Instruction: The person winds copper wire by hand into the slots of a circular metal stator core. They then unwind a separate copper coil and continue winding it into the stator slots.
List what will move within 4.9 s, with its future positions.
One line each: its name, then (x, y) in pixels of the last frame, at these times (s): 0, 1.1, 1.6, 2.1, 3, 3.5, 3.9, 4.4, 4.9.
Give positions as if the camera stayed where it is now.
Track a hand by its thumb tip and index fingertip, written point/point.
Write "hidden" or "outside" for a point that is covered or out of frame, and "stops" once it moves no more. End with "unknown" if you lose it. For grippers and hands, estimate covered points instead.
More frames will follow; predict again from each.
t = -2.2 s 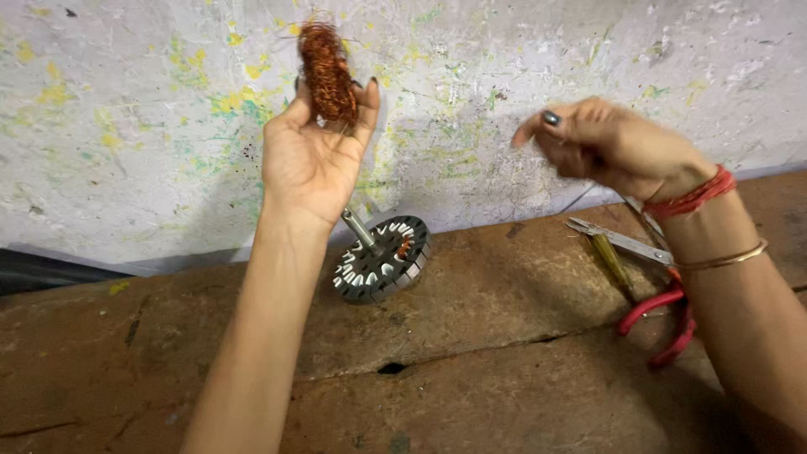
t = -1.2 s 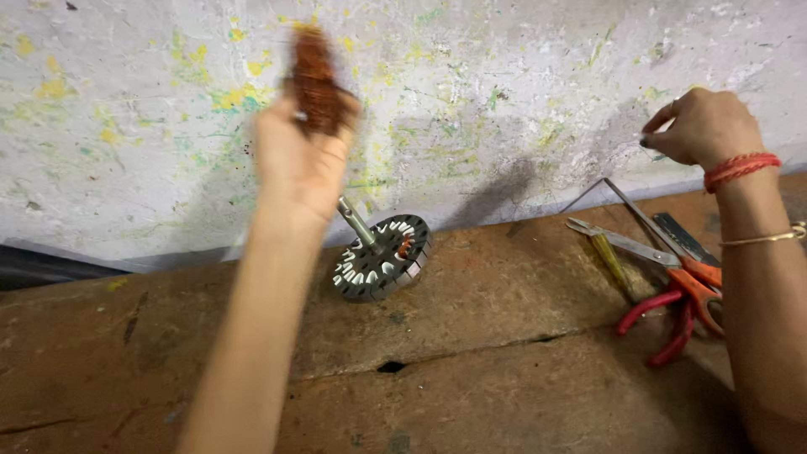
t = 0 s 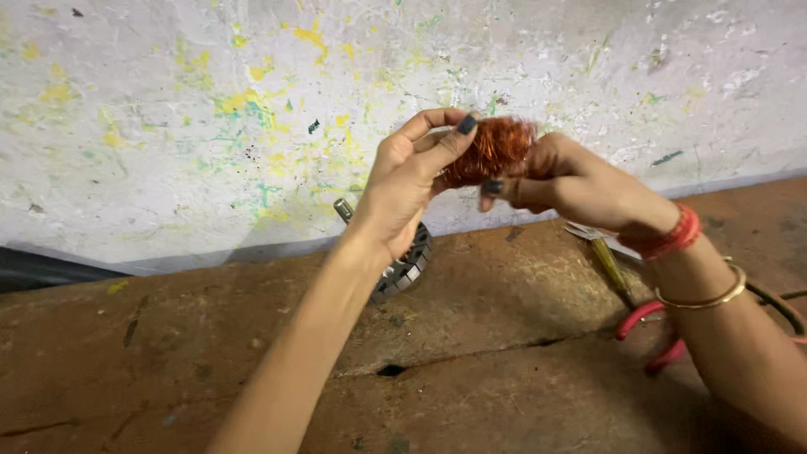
copper wire bundle: (483, 151) (481, 145) (440, 157) (450, 208) (444, 161) (433, 228) (456, 157) (446, 226) (437, 182)
left hand: (471, 139)/(475, 126) (455, 141)/(471, 112) (429, 151)/(455, 130) (439, 197)/(462, 185) (423, 157)/(432, 145) (425, 212)/(447, 207) (436, 156)/(461, 133) (440, 211)/(466, 208) (422, 171)/(447, 159)
right hand: (511, 196)/(505, 214) (496, 202)/(502, 229) (484, 214)/(476, 239) (503, 167)/(526, 195) (464, 201)/(442, 218) (474, 200)/(473, 224) (459, 219)/(441, 240) (475, 211)/(482, 229) (485, 193)/(486, 227)

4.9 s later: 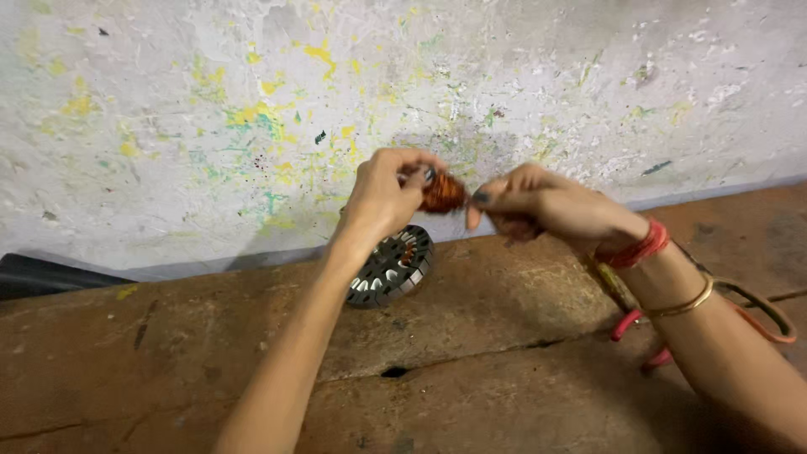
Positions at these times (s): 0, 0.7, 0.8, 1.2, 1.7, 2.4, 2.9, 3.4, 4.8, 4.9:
copper wire bundle: (436, 192) (462, 186) (468, 203) (434, 210) (457, 164) (390, 133) (335, 120) (451, 144) (457, 169) (458, 176)
left hand: (422, 180)/(445, 169) (454, 167)/(477, 165) (472, 188)/(484, 176) (442, 219)/(451, 208) (452, 157)/(463, 132) (385, 108)/(406, 104) (334, 95)/(340, 87) (452, 143)/(451, 118) (444, 163)/(453, 151) (444, 164)/(457, 158)
right hand: (484, 202)/(484, 235) (482, 216)/(490, 233) (488, 226)/(494, 236) (498, 183)/(495, 201) (471, 215)/(440, 232) (513, 195)/(507, 203) (618, 214)/(604, 162) (477, 202)/(474, 230) (479, 217)/(473, 241) (486, 221)/(485, 242)

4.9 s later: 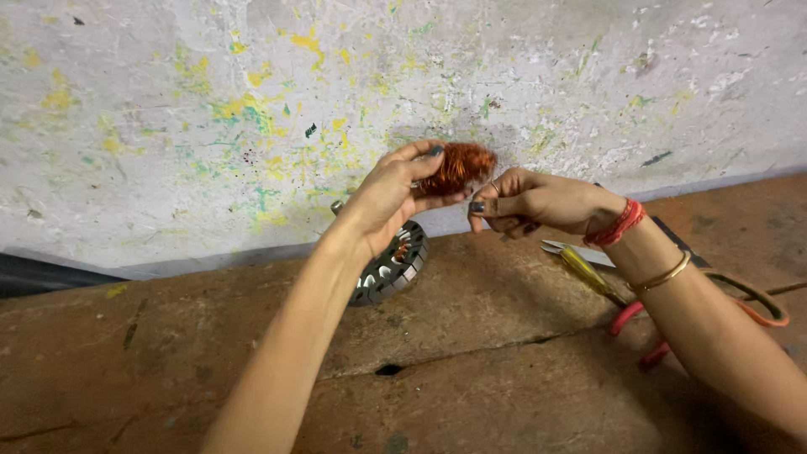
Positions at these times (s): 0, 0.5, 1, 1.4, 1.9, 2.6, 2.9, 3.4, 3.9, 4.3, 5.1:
copper wire bundle: (454, 169) (447, 177) (453, 201) (437, 162) (443, 222) (454, 202) (450, 225) (450, 144) (448, 208) (425, 157) (445, 204)
left hand: (440, 156)/(454, 151) (438, 173)/(458, 153) (448, 195)/(466, 176) (429, 156)/(437, 137) (442, 207)/(456, 193) (454, 184)/(470, 184) (450, 213)/(462, 204) (433, 134)/(451, 124) (446, 191)/(457, 182) (428, 147)/(435, 136) (449, 194)/(459, 183)
right hand: (483, 214)/(482, 236) (486, 201)/(487, 213) (489, 169)/(485, 187) (469, 220)/(458, 240) (493, 181)/(500, 210) (496, 185)/(505, 210) (485, 191)/(495, 219) (467, 217)/(462, 247) (470, 185)/(487, 206) (470, 172)/(463, 190) (481, 175)/(493, 203)

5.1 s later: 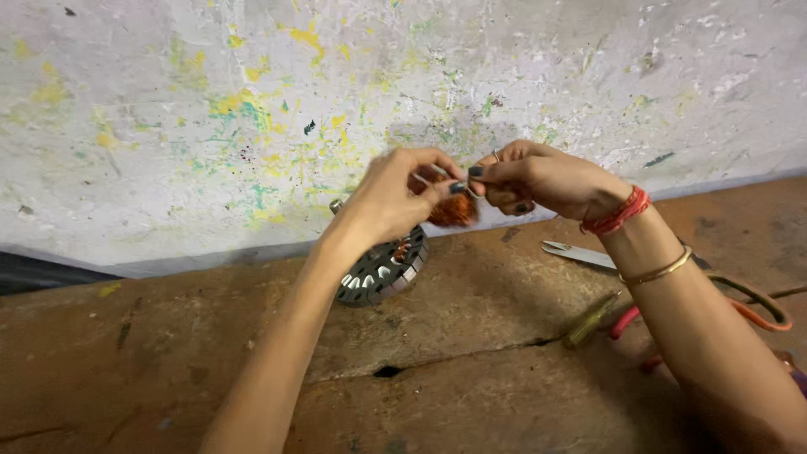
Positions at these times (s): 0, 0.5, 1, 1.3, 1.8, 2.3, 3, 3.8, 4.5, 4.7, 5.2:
copper wire bundle: (445, 203) (437, 138) (429, 210) (421, 148) (449, 192) (427, 157) (452, 167) (447, 153) (442, 140) (431, 140) (425, 140)
left hand: (449, 193)/(459, 182) (419, 122)/(427, 114) (431, 192)/(436, 186) (416, 137)/(418, 125) (443, 170)/(457, 167) (429, 146)/(434, 134) (430, 143)/(447, 142) (448, 179)/(460, 166) (444, 144)/(439, 129) (449, 154)/(438, 123) (435, 140)/(427, 130)
right hand: (482, 174)/(493, 202) (456, 203)/(454, 227) (472, 183)/(487, 213) (458, 204)/(458, 233) (476, 194)/(490, 215) (456, 200)/(453, 223) (473, 184)/(480, 204) (481, 188)/(475, 203) (459, 180)/(443, 185) (461, 181)/(453, 180) (423, 214)/(443, 207)

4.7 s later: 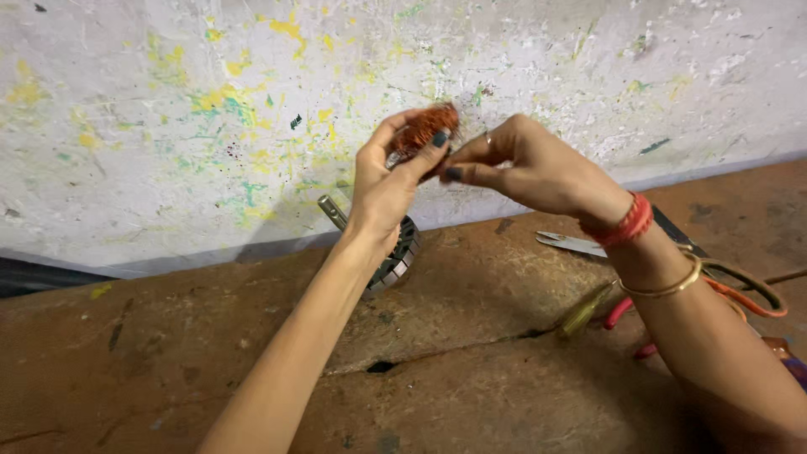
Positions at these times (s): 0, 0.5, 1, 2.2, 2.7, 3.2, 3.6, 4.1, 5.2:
copper wire bundle: (425, 131) (419, 132) (404, 123) (352, 84) (461, 105) (374, 92) (418, 131) (461, 147) (693, 11)
left hand: (443, 145)/(431, 114) (429, 131)/(420, 121) (410, 113)/(406, 106) (340, 68)/(361, 60) (459, 121)/(460, 85) (383, 92)/(370, 72) (430, 133)/(423, 110) (465, 192)/(430, 87) (375, 189)/(382, 153)
right hand: (456, 172)/(448, 172) (419, 207)/(439, 199) (441, 181)/(440, 192) (489, 152)/(461, 117) (426, 166)/(405, 167) (672, 23)/(669, 2) (606, 152)/(625, 84) (472, 154)/(451, 121) (643, 35)/(644, 10)

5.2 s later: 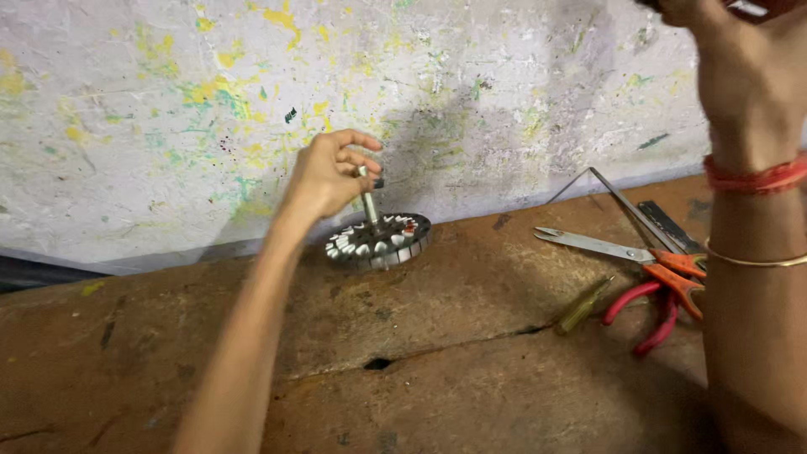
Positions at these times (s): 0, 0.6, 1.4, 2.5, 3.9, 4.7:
copper wire bundle: (694, 4) (667, 15) (457, 149) (404, 99) (338, 111) (339, 117)
circular metal stator core with shaft: (377, 241) (391, 276) (399, 266) stops
left hand: (371, 185)/(379, 147) (386, 296)/(429, 283) (447, 148)/(443, 125) (386, 96)/(409, 95) (320, 96)/(344, 97) (323, 108)/(343, 101)
right hand: (642, 28)/(644, 3) (633, 33)/(636, 14) (457, 163)/(450, 120) (487, 151)/(478, 157) (638, 46)/(637, 60) (670, 28)/(671, 45)

